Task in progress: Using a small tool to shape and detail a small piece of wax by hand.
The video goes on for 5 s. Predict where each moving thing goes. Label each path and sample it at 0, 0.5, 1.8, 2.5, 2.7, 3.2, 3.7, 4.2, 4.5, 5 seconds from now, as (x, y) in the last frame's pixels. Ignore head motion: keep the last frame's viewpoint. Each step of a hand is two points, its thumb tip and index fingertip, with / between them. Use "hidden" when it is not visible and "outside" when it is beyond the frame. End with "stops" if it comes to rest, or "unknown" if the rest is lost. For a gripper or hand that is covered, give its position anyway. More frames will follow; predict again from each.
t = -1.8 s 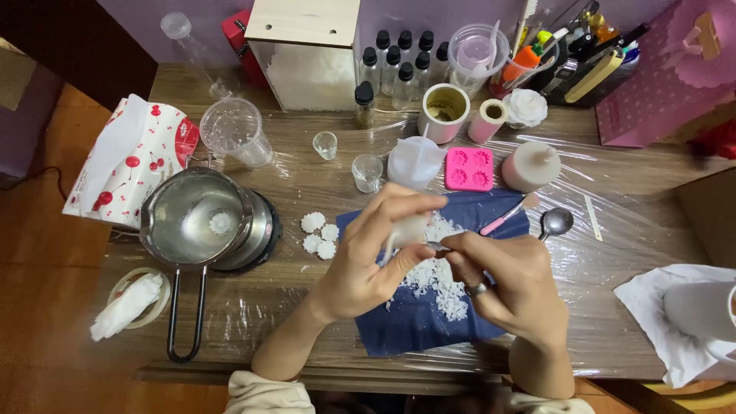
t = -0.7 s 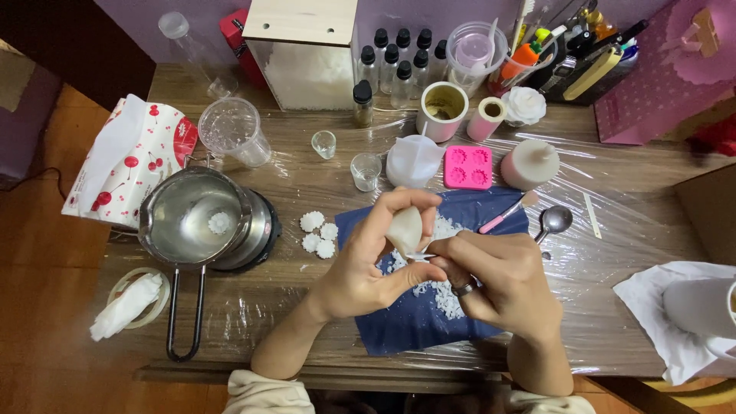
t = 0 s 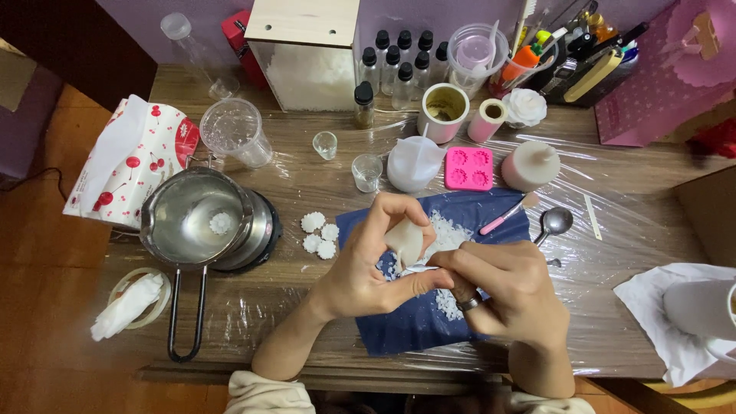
small white wax candle piece: (405, 240) (409, 251) (384, 257) (394, 234) (396, 240) (396, 243) (396, 244) (394, 248) (395, 256) (400, 267)
thin metal sculpting tool: (421, 268) (425, 271) (405, 245) (411, 264) (408, 268) (412, 267) (413, 271) (412, 274) (412, 280) (411, 292)
left hand: (448, 283)/(421, 224) (452, 291)/(442, 234) (436, 240)/(427, 249) (443, 275)/(420, 225) (442, 287)/(417, 236) (445, 289)/(412, 238) (445, 295)/(421, 228) (440, 295)/(414, 242) (443, 301)/(415, 248) (443, 312)/(418, 261)
right hand: (460, 271)/(438, 273) (475, 263)/(441, 262) (429, 249)/(435, 248) (448, 260)/(426, 260) (460, 264)/(427, 257) (451, 265)/(429, 254) (451, 286)/(432, 254) (444, 281)/(424, 254) (452, 281)/(424, 260) (449, 288)/(428, 269)

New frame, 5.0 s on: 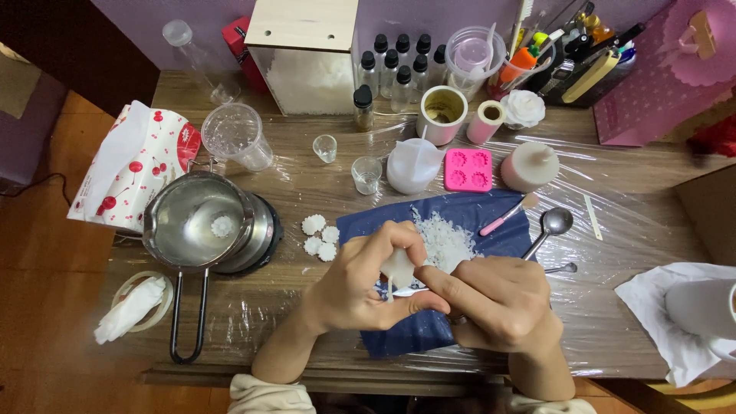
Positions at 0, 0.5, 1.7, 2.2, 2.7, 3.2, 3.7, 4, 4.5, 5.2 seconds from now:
small white wax candle piece: (398, 267) (397, 268) (396, 264) (398, 266) (393, 260) (396, 266) (397, 267) (396, 264) (391, 259) (387, 248)
thin metal sculpting tool: (409, 292) (411, 286) (409, 288) (409, 285) (410, 281) (410, 284) (410, 281) (409, 278) (405, 271) (436, 257)
left hand: (441, 311)/(416, 261) (448, 305)/(416, 265) (445, 303)/(414, 259) (446, 299)/(415, 260) (445, 297)/(409, 254) (447, 290)/(413, 259) (448, 287)/(411, 257) (446, 284)/(410, 255) (441, 272)/(402, 252) (430, 257)/(412, 245)
right hand: (447, 288)/(426, 269) (455, 295)/(434, 266) (449, 294)/(428, 258) (450, 290)/(432, 257) (456, 279)/(426, 270) (465, 278)/(428, 264) (453, 288)/(429, 259) (458, 279)/(429, 256) (453, 271)/(428, 257) (471, 251)/(446, 244)

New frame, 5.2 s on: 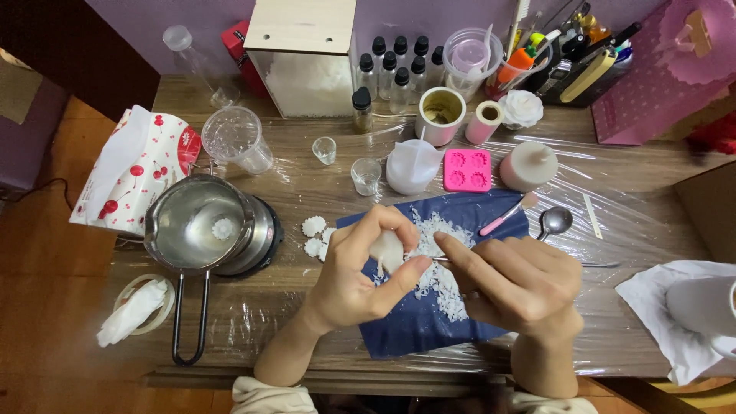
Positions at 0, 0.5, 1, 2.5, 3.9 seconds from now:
small white wax candle piece: (386, 250) (402, 252) (407, 254) (397, 268) (389, 266)
thin metal sculpting tool: (435, 258) (454, 263) (426, 276) (421, 280) (399, 257)
left hand: (429, 257)/(411, 246) (442, 274)/(428, 250) (451, 306)/(427, 256) (450, 293)/(414, 259) (433, 248)/(412, 259)
right hand: (470, 251)/(445, 245) (493, 267)/(472, 244) (461, 281)/(441, 264) (470, 267)/(440, 269) (444, 249)/(427, 254)

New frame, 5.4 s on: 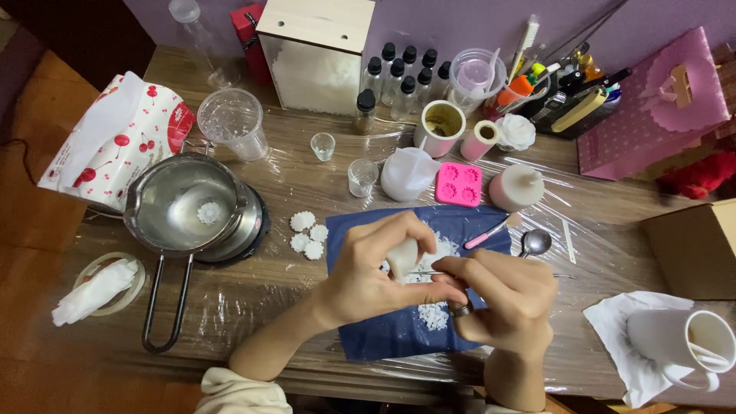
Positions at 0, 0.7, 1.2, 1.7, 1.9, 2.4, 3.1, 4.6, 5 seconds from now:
small white wax candle piece: (401, 256) (405, 259) (405, 267) (407, 268) (408, 267) (408, 268) (411, 270) (421, 247) (422, 241)
thin metal sculpting tool: (427, 273) (417, 288) (416, 293) (418, 293) (418, 292) (418, 292) (423, 283) (453, 259) (449, 255)
left hand: (458, 301)/(430, 255) (452, 309)/(424, 256) (451, 322)/(423, 264) (456, 322)/(425, 262) (455, 321)/(424, 261) (455, 320)/(425, 261) (455, 307)/(430, 269) (438, 266)/(446, 233) (426, 244)/(451, 214)
right hand: (449, 272)/(439, 269) (456, 293)/(436, 297) (445, 297)/(439, 305) (449, 294)/(446, 303) (446, 292)/(447, 303) (445, 291)/(447, 304) (467, 290)/(460, 302) (488, 252)/(466, 253) (467, 260)/(458, 252)

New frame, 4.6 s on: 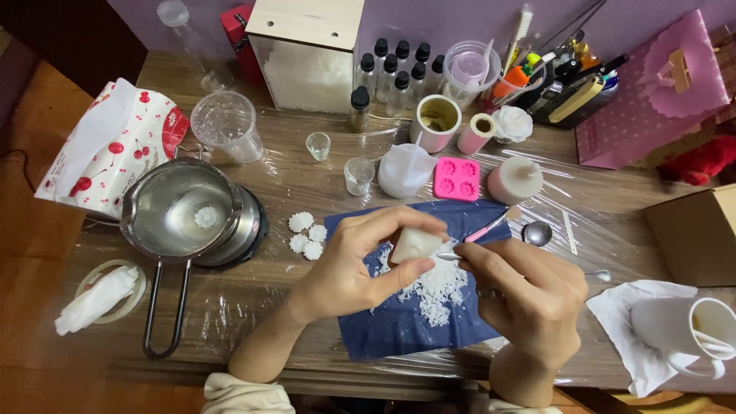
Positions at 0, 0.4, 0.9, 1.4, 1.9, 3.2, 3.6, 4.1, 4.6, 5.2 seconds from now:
small white wax candle piece: (416, 246) (415, 240) (388, 225) (385, 232) (383, 235) (389, 248) (394, 251) (396, 254) (379, 238) (385, 244)
thin metal sculpting tool: (450, 256) (445, 253) (408, 261) (396, 256) (393, 266) (396, 274) (400, 275) (410, 268) (399, 277) (395, 273)
left hand: (433, 265)/(440, 231) (420, 243)/(444, 212) (382, 226)/(411, 219) (367, 230)/(420, 219) (362, 238)/(400, 237) (373, 257)/(404, 247) (379, 264)/(409, 250) (378, 263)/(414, 254) (360, 243)/(398, 237) (369, 254)/(401, 243)
right hand: (484, 249)/(463, 250) (463, 257)/(454, 250) (434, 272)/(415, 258) (406, 272)/(399, 257) (405, 284)/(395, 259) (404, 292)/(400, 270) (405, 292)/(398, 278) (416, 285)/(413, 280) (404, 289)/(394, 281) (404, 291)/(397, 285)

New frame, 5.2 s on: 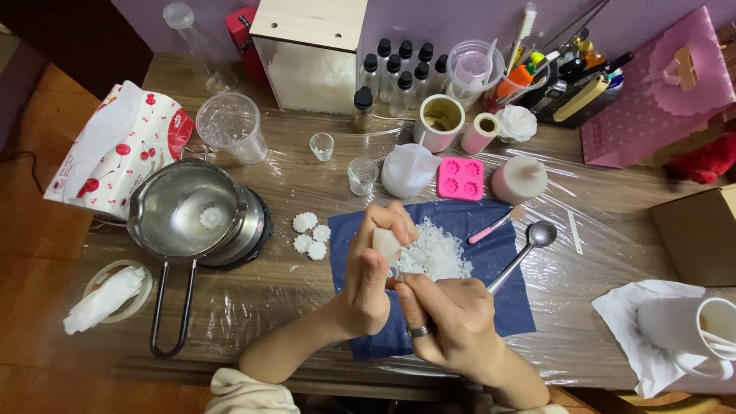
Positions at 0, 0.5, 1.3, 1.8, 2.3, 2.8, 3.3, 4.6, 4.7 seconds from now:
right hand: (406, 291)/(399, 285) (410, 289)/(405, 292) (409, 290)/(396, 285) (408, 292)/(401, 288) (407, 290)/(401, 291) (409, 291)/(406, 293) (409, 291)/(410, 300) (403, 293)/(397, 293) (404, 291)/(398, 291)

